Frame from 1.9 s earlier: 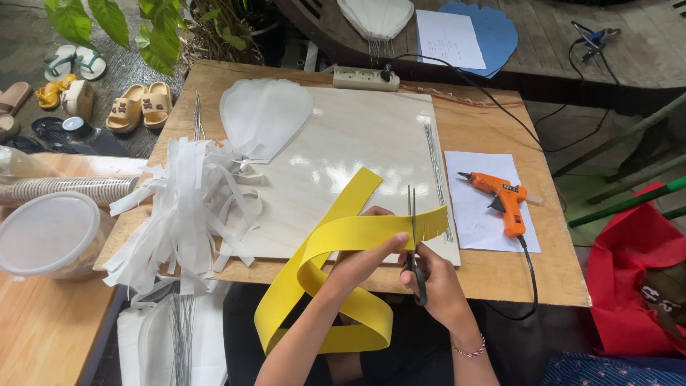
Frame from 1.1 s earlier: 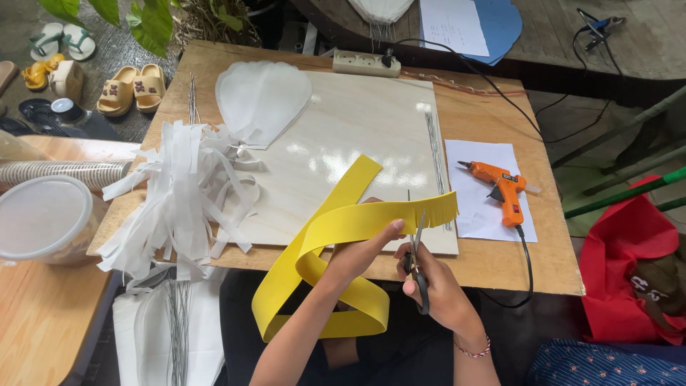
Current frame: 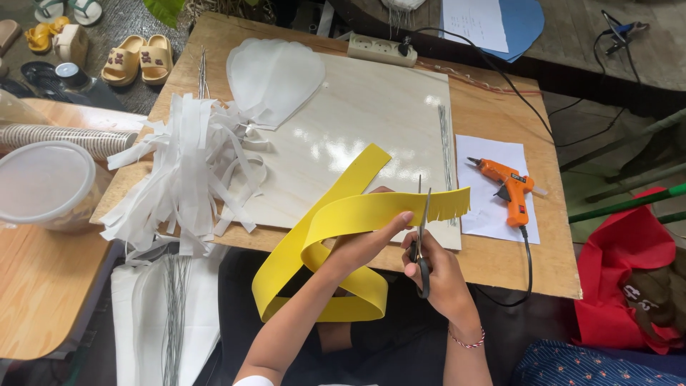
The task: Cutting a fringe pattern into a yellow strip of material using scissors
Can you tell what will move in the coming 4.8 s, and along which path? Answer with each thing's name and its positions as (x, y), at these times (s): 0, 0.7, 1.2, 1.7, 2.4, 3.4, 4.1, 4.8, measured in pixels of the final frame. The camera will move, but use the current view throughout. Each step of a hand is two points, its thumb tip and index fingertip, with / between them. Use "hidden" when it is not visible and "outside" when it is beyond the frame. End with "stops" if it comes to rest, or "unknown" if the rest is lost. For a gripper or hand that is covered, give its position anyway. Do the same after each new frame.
right hand: (405, 265)/(405, 250) (404, 263)/(406, 254) (404, 265)/(405, 250) (397, 264)/(399, 248) (395, 263)/(398, 248) (397, 281)/(396, 253) stops

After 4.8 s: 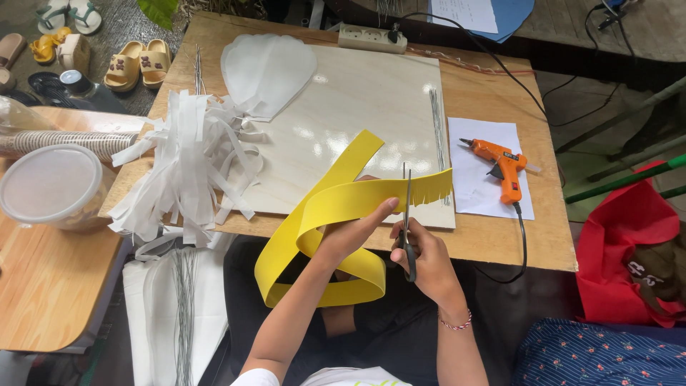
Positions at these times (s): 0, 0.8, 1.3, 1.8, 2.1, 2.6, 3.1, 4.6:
left hand: (397, 195)/(386, 187) (398, 203)/(391, 196) (404, 208)/(397, 197) (404, 209)/(395, 198) (403, 197)/(397, 191) (404, 212)/(395, 201) (406, 220)/(394, 208) (403, 209)/(394, 199)

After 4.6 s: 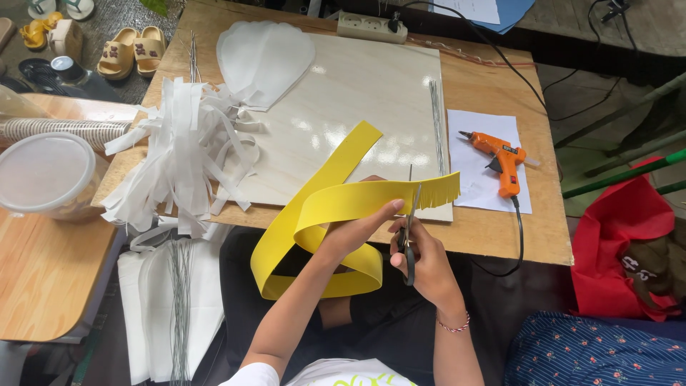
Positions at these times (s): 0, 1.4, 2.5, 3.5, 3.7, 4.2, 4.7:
right hand: (387, 255)/(390, 231) (389, 250)/(390, 233) (391, 247)/(392, 232) (394, 248)/(393, 233) (393, 245)/(394, 231) (392, 237)/(391, 229) (395, 233)/(392, 223)

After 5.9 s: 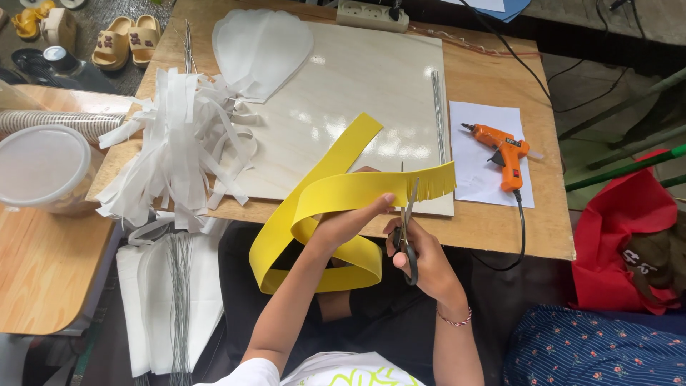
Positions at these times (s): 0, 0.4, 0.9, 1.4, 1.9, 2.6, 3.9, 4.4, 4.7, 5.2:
left hand: (402, 189)/(397, 186) (399, 195)/(392, 181) (401, 197)/(392, 183) (405, 197)/(395, 183) (402, 197)/(396, 182) (402, 203)/(395, 188) (412, 192)/(404, 182) (403, 201)/(397, 188) stops
right hand: (390, 257)/(385, 232) (384, 250)/(388, 230) (385, 246)/(391, 230) (389, 244)/(391, 232) (390, 239)/(392, 231) (394, 234)/(392, 227) (394, 265)/(388, 241) (389, 257)/(395, 237) (387, 253)/(395, 235) (392, 253)/(395, 236)

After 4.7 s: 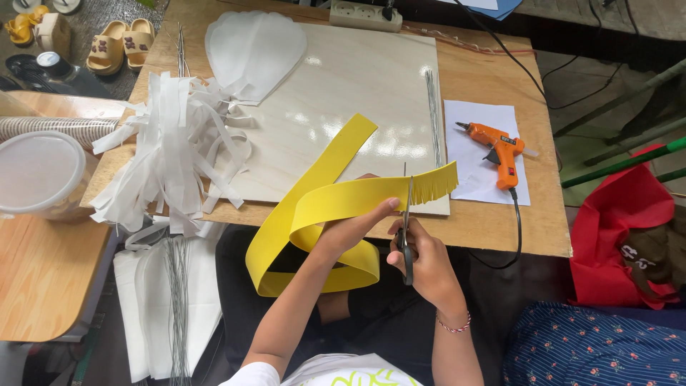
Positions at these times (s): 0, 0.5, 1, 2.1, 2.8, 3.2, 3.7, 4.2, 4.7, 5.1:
left hand: (399, 195)/(392, 190) (399, 196)/(393, 191) (400, 199)/(391, 186) (399, 199)/(393, 191) (412, 217)/(402, 206) (413, 211)/(404, 202) (409, 194)/(395, 185) (404, 194)/(394, 187) (403, 193)/(397, 188) (410, 196)/(401, 193)
right hand: (382, 253)/(390, 235) (387, 253)/(390, 236) (383, 250)/(389, 237) (388, 244)/(392, 232) (394, 241)/(395, 231) (395, 242)/(397, 229) (391, 260)/(384, 232) (385, 258)/(391, 235) (387, 253)/(392, 235) (389, 251)/(395, 236)

